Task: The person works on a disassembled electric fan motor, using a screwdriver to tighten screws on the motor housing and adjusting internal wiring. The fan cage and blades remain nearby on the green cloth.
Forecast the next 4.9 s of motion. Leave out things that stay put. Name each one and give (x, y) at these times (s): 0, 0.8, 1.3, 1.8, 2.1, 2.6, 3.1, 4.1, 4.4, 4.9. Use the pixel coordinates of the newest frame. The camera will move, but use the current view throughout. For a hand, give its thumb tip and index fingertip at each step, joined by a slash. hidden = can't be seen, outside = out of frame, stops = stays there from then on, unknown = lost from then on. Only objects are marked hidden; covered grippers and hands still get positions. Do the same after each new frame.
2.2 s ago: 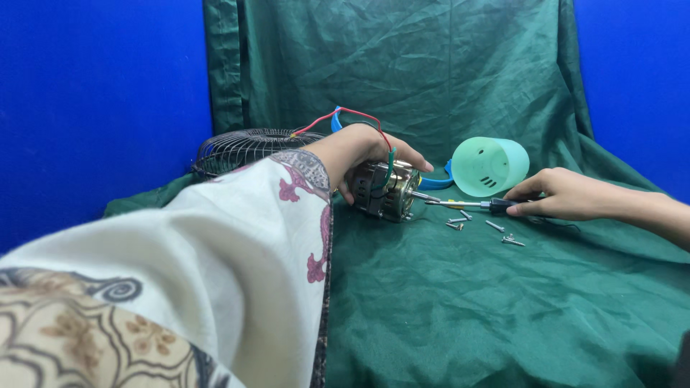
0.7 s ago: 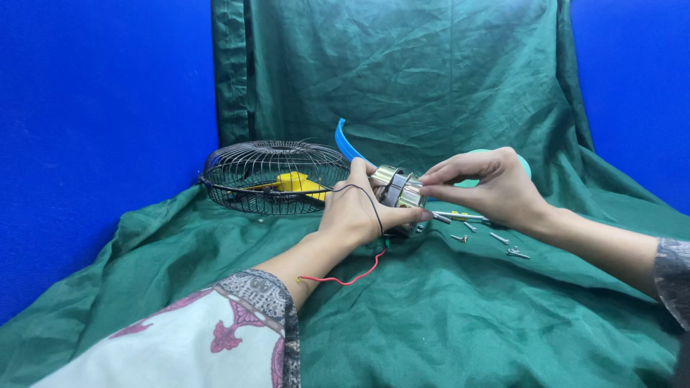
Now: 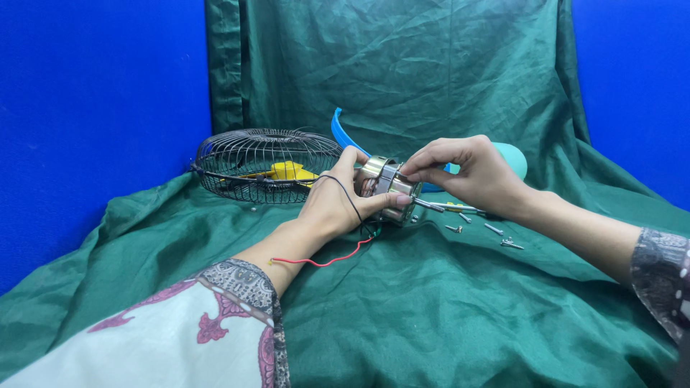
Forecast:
metal fan motor with wires: (386, 190) (393, 194) (395, 193) (398, 189) (401, 189) (392, 194) (360, 178) (427, 194) (389, 171) (381, 186)
left hand: (403, 200)/(366, 162) (398, 183)/(387, 154) (410, 195)/(394, 150) (413, 203)/(400, 151) (403, 220)/(403, 151) (358, 224)/(408, 169) (369, 208)/(357, 146) (447, 213)/(420, 160) (418, 163)/(369, 140) (409, 179)/(363, 157)
right hand: (418, 178)/(405, 171) (417, 176)/(408, 169) (423, 173)/(423, 161) (425, 175)/(418, 170) (450, 156)/(441, 152) (432, 215)/(413, 205) (420, 220)/(421, 220) (461, 160)/(450, 143) (453, 162)/(440, 169) (412, 233)/(404, 227)

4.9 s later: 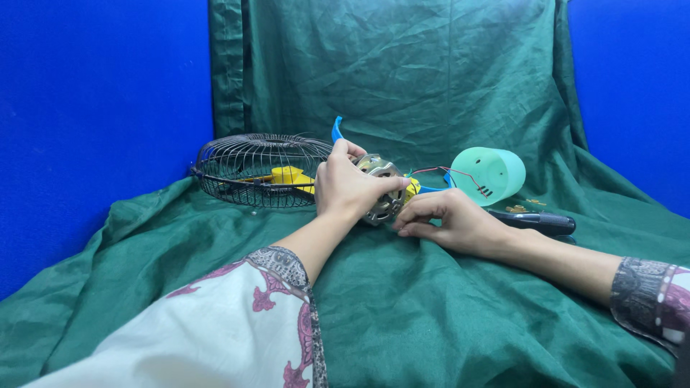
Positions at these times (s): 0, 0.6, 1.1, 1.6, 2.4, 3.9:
metal fan motor with wires: (377, 189) (397, 177) (402, 193) (406, 195) (416, 196) (422, 196)
small metal nut: (397, 230) (429, 180) (421, 173) (424, 165) (420, 176) (435, 177)
left hand: (404, 181)/(359, 160) (425, 192)/(386, 148) (431, 193)/(388, 162) (437, 203)/(397, 166) (446, 212)/(405, 163) (446, 212)/(420, 165)
right hand: (408, 235)/(400, 228) (441, 187)/(432, 179) (432, 182)/(424, 171) (437, 169)/(429, 160) (433, 182)/(420, 174) (448, 178)/(457, 162)

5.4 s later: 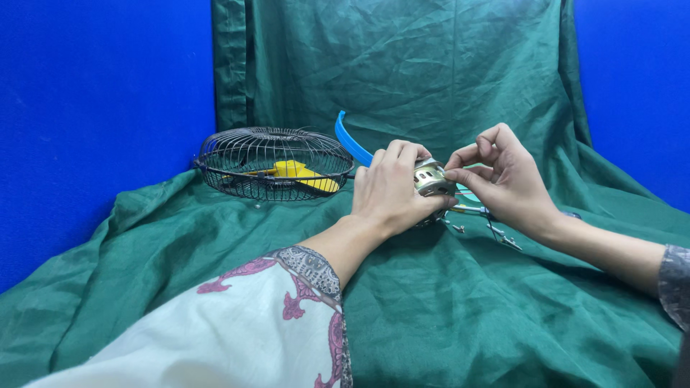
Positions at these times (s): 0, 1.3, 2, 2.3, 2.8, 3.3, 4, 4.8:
small metal nut: (444, 171) (442, 165) (441, 166) (438, 165) (438, 161) (439, 161) (432, 165) hidden
left hand: (451, 205)/(425, 163) (449, 204)/(424, 160) (450, 204)/(424, 161) (450, 205)/(425, 160) (449, 207)/(426, 159) (450, 208)/(426, 157) (449, 209)/(426, 159) (437, 209)/(430, 159)
right hand: (454, 169)/(481, 155) (459, 166)/(464, 155) (455, 165)/(448, 163) (447, 163)/(440, 164) (449, 158)/(437, 165) (446, 151)/(438, 165) (440, 164)/(441, 168) (484, 180)/(472, 177)

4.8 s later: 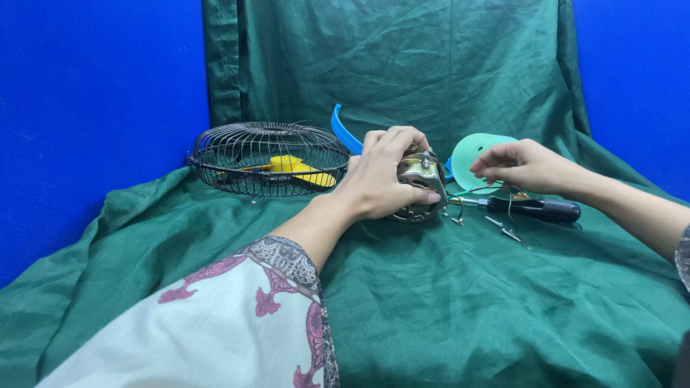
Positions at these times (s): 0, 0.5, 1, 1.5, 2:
black-handled screwdriver: (509, 206) (509, 207) (508, 197) (498, 153) (501, 169)
left hand: (434, 204)/(426, 154) (441, 193)/(414, 150) (414, 192)/(407, 150) (438, 198)/(421, 152) (443, 207)/(429, 157)
right hand: (482, 174)/(470, 172) (489, 215)/(485, 204) (493, 205)/(494, 196) (498, 166)/(484, 143) (502, 181)/(486, 161)

